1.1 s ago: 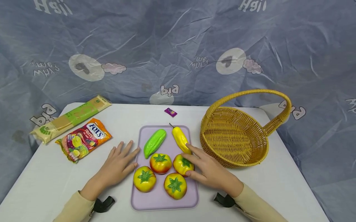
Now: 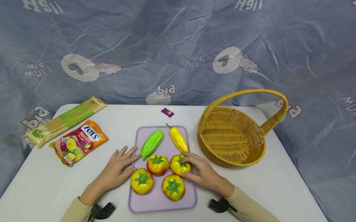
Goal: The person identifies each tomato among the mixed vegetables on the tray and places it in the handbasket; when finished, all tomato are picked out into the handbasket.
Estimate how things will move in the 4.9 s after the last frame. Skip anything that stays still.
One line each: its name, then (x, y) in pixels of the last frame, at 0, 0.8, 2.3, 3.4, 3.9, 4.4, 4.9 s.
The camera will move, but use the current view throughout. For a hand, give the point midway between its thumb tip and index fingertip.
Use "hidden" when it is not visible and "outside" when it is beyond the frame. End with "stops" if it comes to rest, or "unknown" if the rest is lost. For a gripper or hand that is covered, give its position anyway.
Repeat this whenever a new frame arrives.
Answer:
yellow-red tomato: (180, 165) (182, 167) (182, 168) (207, 145) (215, 136) (219, 131) (220, 133)
right hand: (185, 169) (184, 174) (184, 174) (211, 151) (220, 139) (223, 132) (223, 134)

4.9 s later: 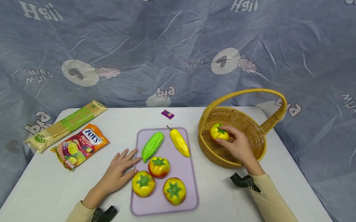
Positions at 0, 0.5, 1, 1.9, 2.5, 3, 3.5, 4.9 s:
yellow-red tomato: (220, 133) (219, 135) (217, 139) (215, 139) stops
right hand: (223, 134) (223, 135) (222, 139) (219, 140) (219, 142) (218, 141) (219, 140) (217, 148)

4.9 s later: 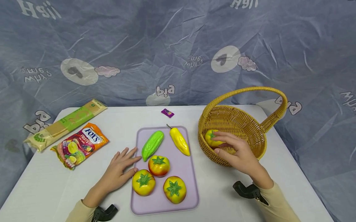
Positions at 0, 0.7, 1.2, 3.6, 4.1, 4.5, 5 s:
yellow-red tomato: (175, 189) (175, 189) (175, 190) (180, 175) (180, 175) (181, 173) (185, 170)
right hand: (217, 146) (186, 193) (182, 201) (183, 181) (183, 181) (184, 179) (188, 176)

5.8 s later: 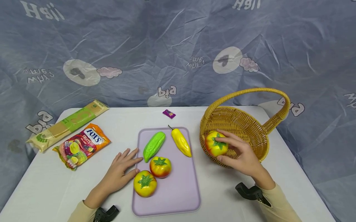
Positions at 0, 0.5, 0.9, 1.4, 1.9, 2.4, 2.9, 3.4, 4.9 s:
yellow-red tomato: (216, 144) (229, 133) (234, 128) (234, 128) (233, 130) (232, 132) stops
right hand: (221, 150) (234, 136) (238, 129) (236, 128) (236, 131) (236, 133) (236, 134) (235, 135) (239, 129)

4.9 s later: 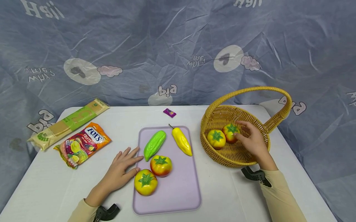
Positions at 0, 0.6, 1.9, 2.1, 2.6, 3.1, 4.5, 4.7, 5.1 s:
right hand: (240, 128) (241, 126) (207, 147) (192, 154) (172, 160) (165, 167) stops

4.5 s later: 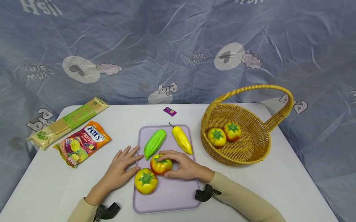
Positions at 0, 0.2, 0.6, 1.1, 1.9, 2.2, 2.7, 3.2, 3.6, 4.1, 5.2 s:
yellow-red tomato: (161, 165) (161, 165) (163, 162) (164, 159) (166, 157) (167, 155) (172, 153) (180, 146) (200, 139) (221, 133) (248, 126)
right hand: (165, 168) (165, 169) (166, 167) (167, 164) (169, 162) (170, 161) (175, 158) (184, 151) (204, 144) (226, 136) (251, 126)

